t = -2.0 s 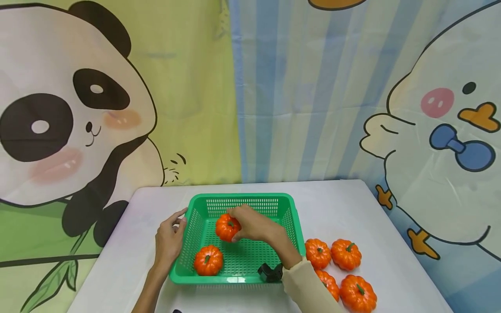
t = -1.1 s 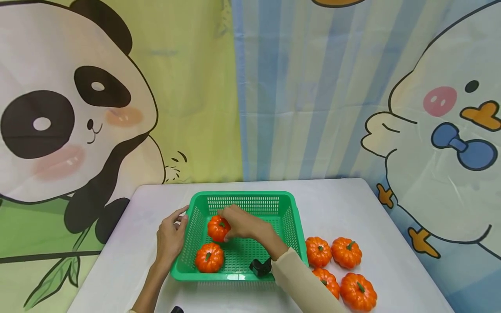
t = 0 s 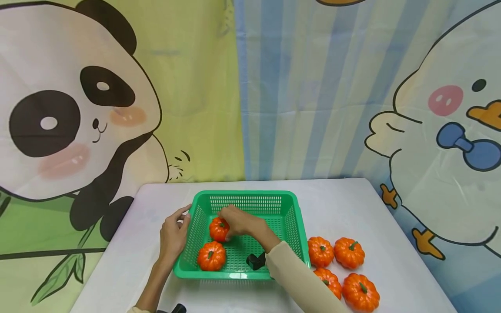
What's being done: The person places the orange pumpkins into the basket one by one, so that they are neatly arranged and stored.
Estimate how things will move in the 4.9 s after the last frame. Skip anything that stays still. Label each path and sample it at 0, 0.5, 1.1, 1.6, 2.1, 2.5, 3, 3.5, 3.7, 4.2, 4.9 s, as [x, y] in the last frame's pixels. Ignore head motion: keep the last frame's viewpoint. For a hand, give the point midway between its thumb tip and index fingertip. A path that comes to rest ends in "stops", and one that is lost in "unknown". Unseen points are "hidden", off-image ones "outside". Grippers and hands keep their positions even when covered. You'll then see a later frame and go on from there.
right hand: [221, 235] [218, 234] [220, 232] [225, 225] [240, 218] [262, 216] [298, 218] [312, 232] [313, 241] [314, 252] [312, 250]

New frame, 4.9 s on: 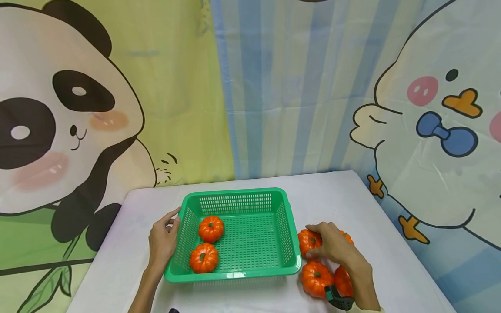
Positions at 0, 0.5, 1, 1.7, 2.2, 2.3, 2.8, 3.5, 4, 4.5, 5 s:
small orange pumpkin: [311, 243] [310, 239] [311, 239] [316, 237] [317, 237] [317, 237] [316, 235] [306, 235] [299, 234] [291, 234] [282, 238]
right hand: [304, 244] [304, 242] [306, 242] [311, 239] [313, 239] [313, 239] [312, 238] [301, 239] [293, 236] [285, 242] [276, 241]

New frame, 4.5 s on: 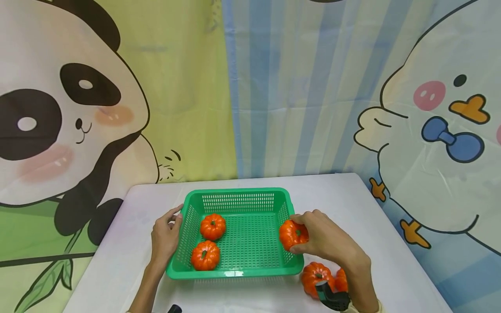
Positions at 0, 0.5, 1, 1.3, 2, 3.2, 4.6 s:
small orange pumpkin: [294, 235] [286, 238] [280, 239] [276, 242] [266, 246] [250, 252] [240, 255]
right hand: [288, 242] [279, 241] [273, 245] [268, 247] [257, 251] [243, 258] [235, 263]

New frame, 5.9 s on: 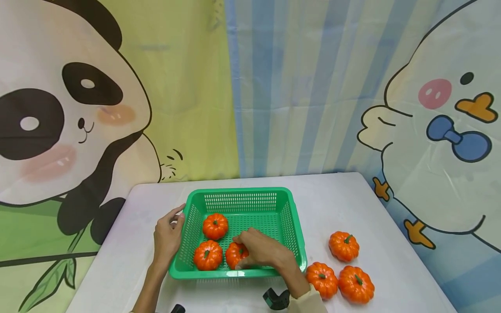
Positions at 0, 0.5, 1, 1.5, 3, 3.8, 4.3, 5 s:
right hand: [234, 264] [234, 263] [243, 245] [254, 238] [298, 230] [315, 237] [326, 237] [336, 238]

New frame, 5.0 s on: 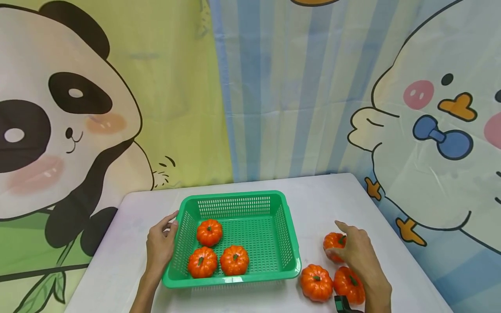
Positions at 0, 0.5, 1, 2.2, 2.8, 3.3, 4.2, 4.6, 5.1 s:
small orange pumpkin: [337, 247] [337, 247] [337, 246] [336, 242] [334, 238] [333, 237] [327, 231] [322, 228] [315, 224]
right hand: [330, 239] [338, 243] [336, 247] [334, 243] [331, 239] [330, 238] [326, 233] [320, 229] [313, 225]

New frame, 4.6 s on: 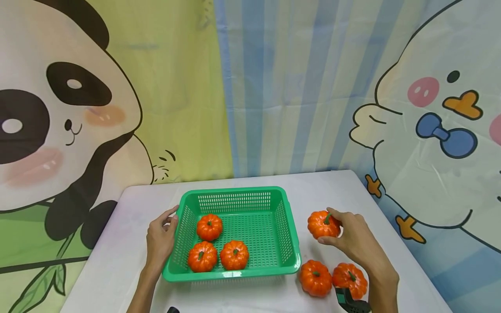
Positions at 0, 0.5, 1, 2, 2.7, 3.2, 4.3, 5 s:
small orange pumpkin: [323, 225] [317, 221] [304, 219] [275, 222] [257, 221] [249, 222] [238, 222] [239, 224]
right hand: [320, 226] [314, 222] [301, 220] [272, 222] [253, 224] [245, 227] [236, 230] [236, 230]

